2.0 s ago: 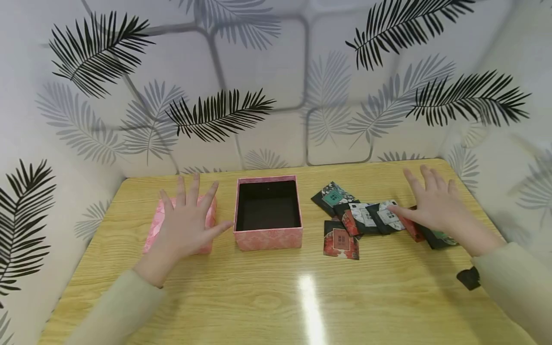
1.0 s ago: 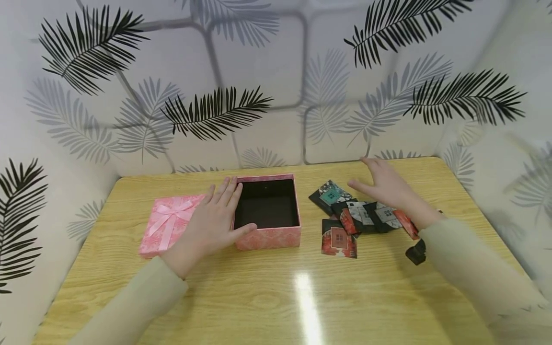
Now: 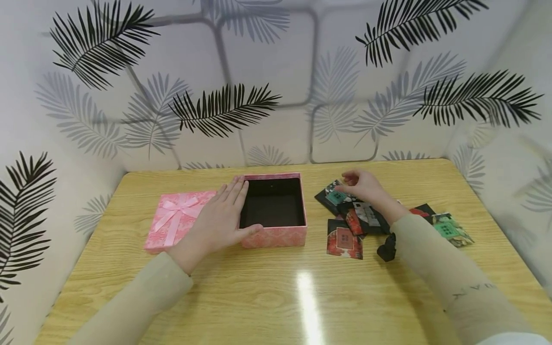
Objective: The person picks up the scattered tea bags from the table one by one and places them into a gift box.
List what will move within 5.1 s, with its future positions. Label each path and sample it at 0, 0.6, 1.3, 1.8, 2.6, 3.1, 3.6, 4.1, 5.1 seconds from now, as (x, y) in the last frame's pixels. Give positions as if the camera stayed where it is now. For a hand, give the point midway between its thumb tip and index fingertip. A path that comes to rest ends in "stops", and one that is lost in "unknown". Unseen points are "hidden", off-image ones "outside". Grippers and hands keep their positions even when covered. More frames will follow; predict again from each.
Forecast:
black tea bag with teal label: (334, 197) (335, 197) (338, 188) (339, 164) (293, 174) (274, 200) (274, 213) (279, 213) (279, 213)
right hand: (335, 180) (333, 188) (340, 174) (339, 150) (296, 156) (277, 182) (275, 197) (276, 192) (316, 194)

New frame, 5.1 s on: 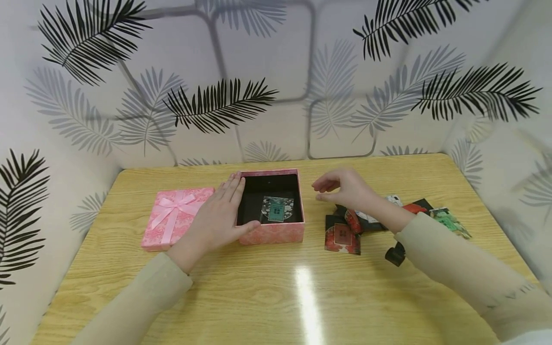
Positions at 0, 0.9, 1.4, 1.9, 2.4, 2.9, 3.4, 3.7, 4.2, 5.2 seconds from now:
black tea bag with red label: (342, 235) (342, 235) (340, 236) (341, 236) (341, 234) (325, 211) (323, 170) (309, 167) (278, 182) (268, 211)
right hand: (314, 191) (328, 213) (326, 218) (325, 218) (325, 212) (324, 192) (325, 156) (311, 149) (281, 163) (268, 193)

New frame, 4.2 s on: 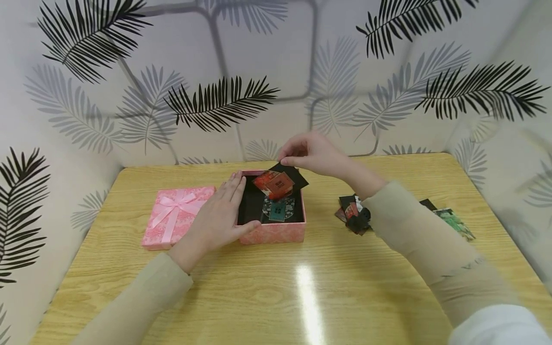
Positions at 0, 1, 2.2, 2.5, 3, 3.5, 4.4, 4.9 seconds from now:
black tea bag with red label: (279, 181) (269, 210) (272, 215) stops
right hand: (282, 162) (270, 192) (308, 170) (328, 167) (366, 169) (416, 174) (449, 201) (444, 210)

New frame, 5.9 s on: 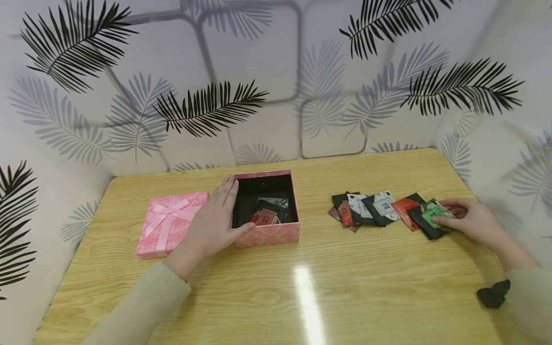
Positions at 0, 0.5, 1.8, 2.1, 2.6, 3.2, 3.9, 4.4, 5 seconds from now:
black tea bag with green label: (432, 218) (434, 207) (374, 169) (346, 162) (299, 162) (265, 193) (265, 207) stops
right hand: (424, 208) (426, 195) (370, 152) (344, 146) (298, 146) (265, 176) (262, 193) (267, 183) (307, 166)

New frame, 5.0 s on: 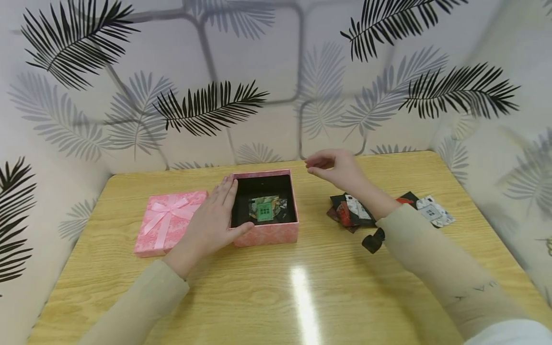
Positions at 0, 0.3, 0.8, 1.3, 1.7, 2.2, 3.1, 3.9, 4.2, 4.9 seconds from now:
black tea bag with white label: (432, 213) (432, 213) (432, 213) (432, 213) (432, 213) (432, 213) (430, 214) (429, 213) (427, 212) (410, 187)
right hand: (306, 167) (330, 162) (369, 162) (401, 168) (415, 178) (423, 193) (420, 201) (420, 199) (419, 193) (402, 170)

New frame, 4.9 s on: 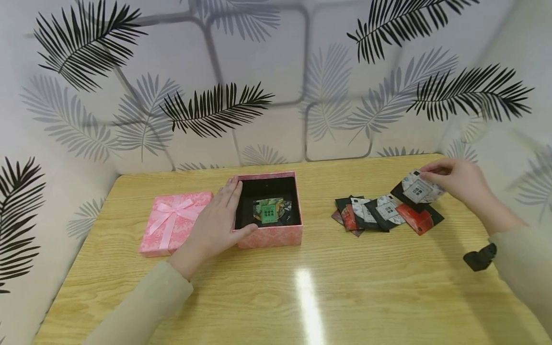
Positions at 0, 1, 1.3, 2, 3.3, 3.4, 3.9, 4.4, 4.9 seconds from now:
black tea bag with white label: (417, 191) (314, 173) (290, 180) (268, 206) (268, 214) stops
right hand: (409, 173) (311, 154) (286, 159) (265, 189) (318, 167) (326, 166) (363, 158) (395, 162) (413, 179)

